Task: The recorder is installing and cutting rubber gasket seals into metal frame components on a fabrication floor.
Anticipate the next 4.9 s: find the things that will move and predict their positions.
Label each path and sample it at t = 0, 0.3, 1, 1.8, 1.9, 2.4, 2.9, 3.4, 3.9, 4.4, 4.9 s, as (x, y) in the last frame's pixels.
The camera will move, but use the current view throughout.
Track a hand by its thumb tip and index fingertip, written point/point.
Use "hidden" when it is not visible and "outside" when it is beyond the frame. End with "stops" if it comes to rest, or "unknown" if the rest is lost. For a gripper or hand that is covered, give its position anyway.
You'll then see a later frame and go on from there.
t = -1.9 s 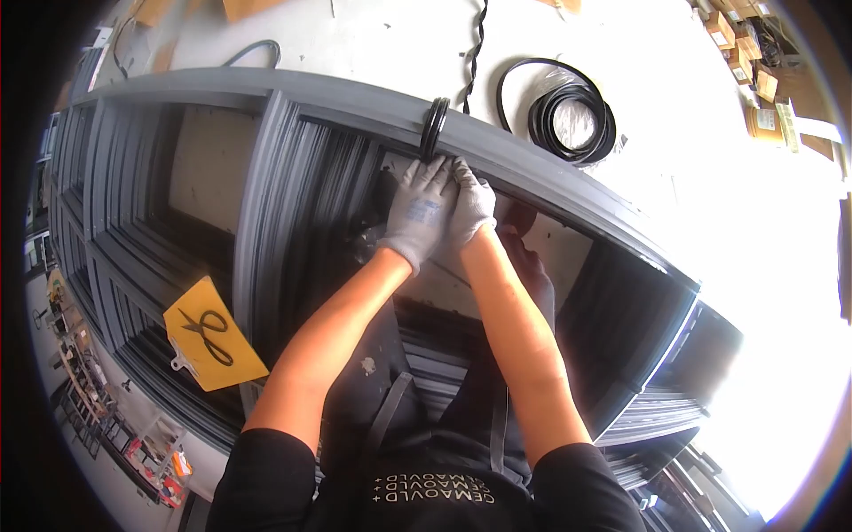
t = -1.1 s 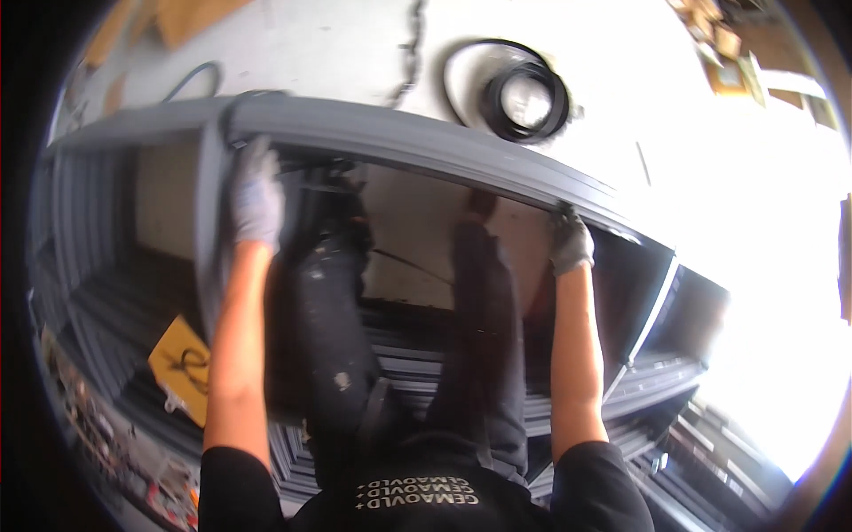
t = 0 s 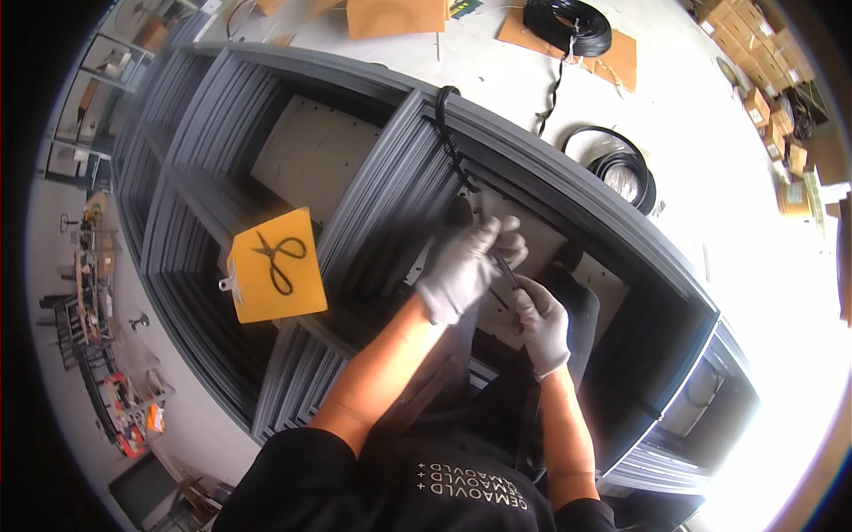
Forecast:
long black rubber gasket strip: (506, 270) (476, 266) (496, 267) (450, 186) (454, 182) (448, 330) (460, 378) (457, 377) (468, 394) (469, 394) (463, 390)
left hand: (488, 222)/(511, 226) (411, 208)/(436, 207) (438, 205)/(468, 229) (456, 180)/(467, 199) (461, 184)/(473, 198) (517, 377)/(516, 375) (570, 425)/(574, 420) (567, 439)/(569, 434) (564, 459)/(566, 453) (558, 463)/(560, 456) (558, 462)/(561, 456)
right hand: (518, 293)/(517, 283) (544, 311)/(535, 304) (526, 284)/(527, 265) (446, 176)/(436, 185) (445, 178)/(437, 186) (377, 274)/(386, 279) (336, 287)/(344, 278) (333, 286)/(339, 276) (349, 305)/(355, 295) (346, 314)/(353, 304) (342, 310)/(359, 302)

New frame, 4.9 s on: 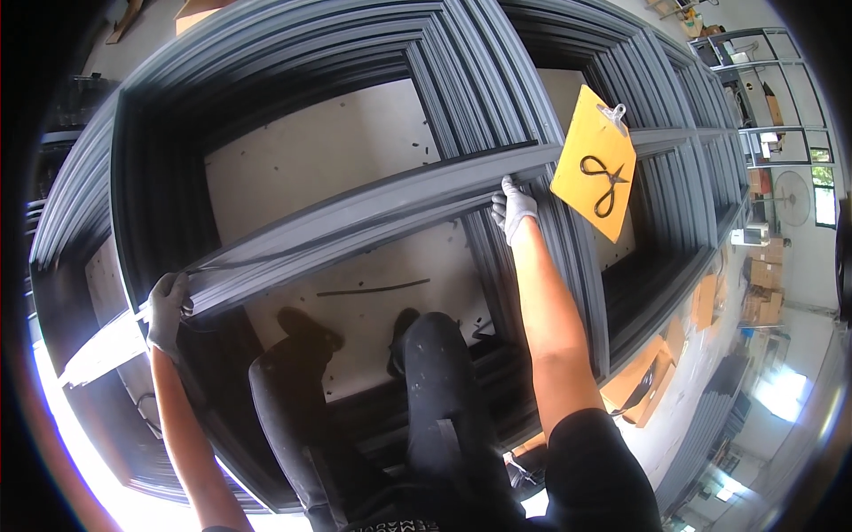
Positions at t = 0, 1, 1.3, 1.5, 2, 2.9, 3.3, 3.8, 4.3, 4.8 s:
long black rubber gasket strip: (349, 233) (357, 228) (352, 231) (352, 233) (346, 234) (326, 245) (302, 256) (284, 265) (296, 257) (255, 293)
left hand: (183, 277)/(188, 283) (202, 274)/(197, 287) (199, 274)/(195, 288) (201, 278)/(196, 291) (204, 288)/(195, 291) (209, 303)/(212, 301) (197, 309)/(200, 309) (193, 315)/(195, 315) (189, 311)/(190, 308) (180, 345)/(186, 343)
right hand: (504, 177)/(498, 197) (517, 176)/(510, 189) (517, 176)/(503, 196) (517, 177)/(505, 198) (503, 179)/(493, 196) (466, 188)/(461, 203) (446, 195)/(444, 206) (398, 210)/(403, 217) (499, 180)/(496, 191) (215, 337)/(198, 318)

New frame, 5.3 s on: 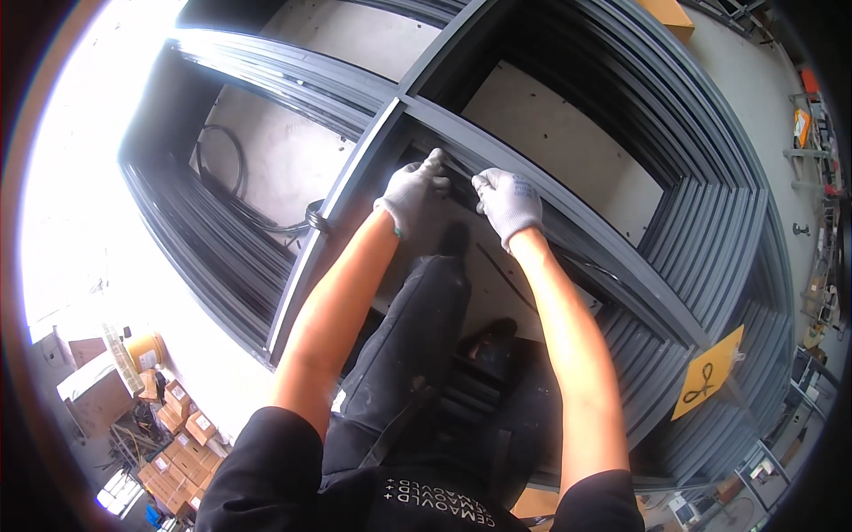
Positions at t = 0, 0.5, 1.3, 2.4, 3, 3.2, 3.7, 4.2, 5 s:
long black rubber gasket strip: (546, 239) (542, 232) (515, 209) (535, 219) (529, 214) stops
left hand: (437, 151)/(444, 171) (447, 144)/(444, 164) (401, 131)/(414, 147) (419, 152)/(415, 154) (421, 146)/(412, 148) (421, 159)/(418, 135) (412, 159)/(414, 132) (431, 177)/(432, 148) (459, 192)/(468, 165)
right hand: (477, 178)/(477, 192) (468, 175)/(476, 186) (492, 258)/(493, 248) (561, 273)/(583, 251) (558, 275)/(586, 249) (558, 275)/(584, 249) (531, 258)/(551, 231) (460, 204)/(462, 173) (471, 208)/(472, 176)

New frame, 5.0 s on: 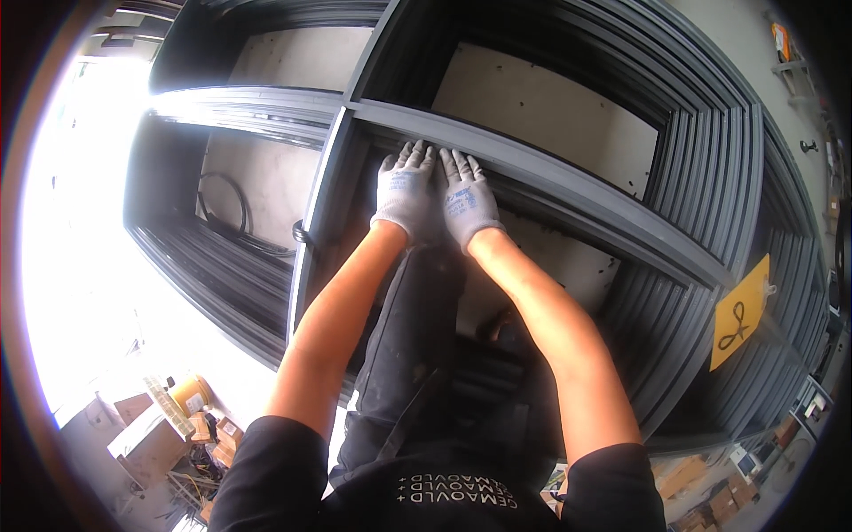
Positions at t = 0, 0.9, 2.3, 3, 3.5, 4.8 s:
long black rubber gasket strip: (503, 184) (519, 182) (541, 195) (542, 191) (525, 185) (555, 188)
black rubber gasket strip: (301, 233) (301, 233) (301, 233) (301, 233) (301, 233) (381, 225)
left hand: (429, 178)/(433, 149) (461, 193)/(466, 160) (447, 186)/(455, 154) (520, 207)/(530, 180) (450, 190)/(470, 160) (385, 232)/(381, 221)
right hand: (448, 190)/(441, 160) (494, 166)/(485, 182) (642, 234)/(632, 242) (537, 181)/(533, 193) (540, 186)/(534, 197) (497, 290)/(487, 283)

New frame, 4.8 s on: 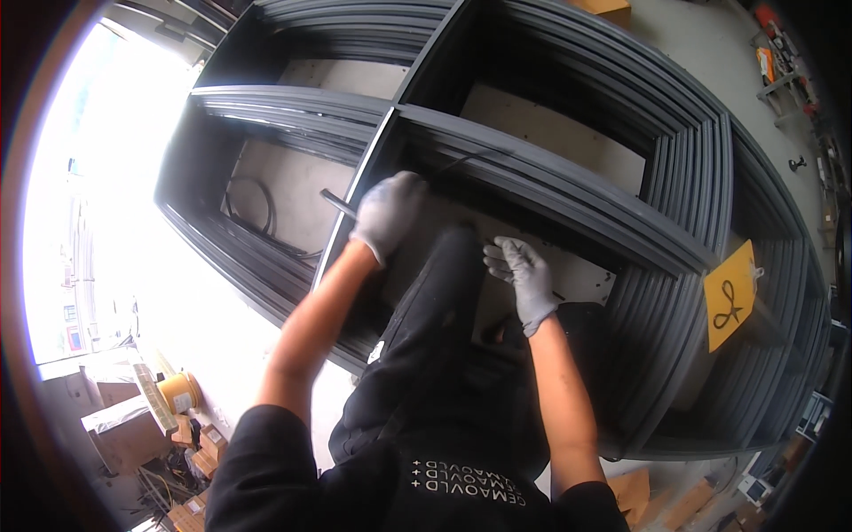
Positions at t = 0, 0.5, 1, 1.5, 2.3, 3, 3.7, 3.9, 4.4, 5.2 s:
black rubber gasket strip: (419, 182) (561, 302) (499, 304) (480, 297) (361, 269) (449, 295) (400, 312) (386, 299) (356, 238) (370, 224)
left hand: (421, 189)/(417, 186) (520, 295)/(527, 269) (481, 286)/(485, 267) (473, 279)/(478, 280) (262, 187)/(272, 184) (424, 276)/(437, 262) (420, 319)/(450, 334) (415, 345)/(437, 342) (323, 325)/(332, 325) (340, 311)/(341, 314)
right hand: (506, 241)/(497, 243) (555, 279)/(548, 276) (479, 298)/(490, 298) (478, 295)/(490, 274) (581, 379)/(581, 380) (530, 298)/(526, 269) (436, 271)/(429, 267) (421, 230)/(417, 235) (406, 168)/(410, 169) (425, 162)/(425, 167)

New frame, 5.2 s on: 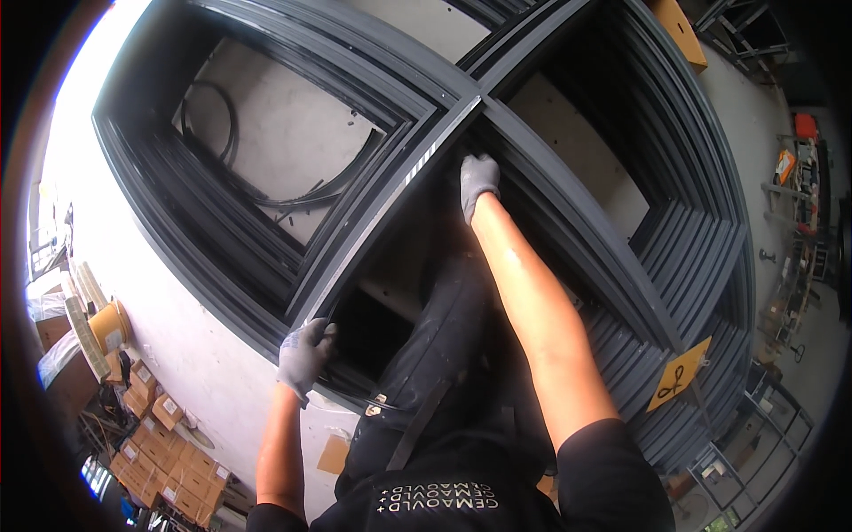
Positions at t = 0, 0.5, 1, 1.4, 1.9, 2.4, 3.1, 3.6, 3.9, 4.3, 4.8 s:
black rubber gasket strip: (393, 239) (399, 236) (393, 242) (392, 240) (396, 234) (383, 242) (375, 262) (355, 285) (364, 276) (371, 267) (385, 260)
left hand: (331, 330)/(328, 329) (334, 329)/(336, 330) (328, 322)/(337, 329) (332, 321)/(340, 327) (341, 312)/(347, 321) (344, 308)/(349, 321) (245, 300)/(248, 304) stops
right hand: (465, 156)/(462, 160) (478, 144)/(468, 146) (449, 171)/(446, 169) (431, 192)/(431, 187) (410, 229)/(410, 230) (402, 249)/(401, 250) (378, 280)/(382, 280) (373, 299)/(377, 300) (367, 294)/(368, 294) (404, 247)/(400, 248) (494, 172)/(501, 167)

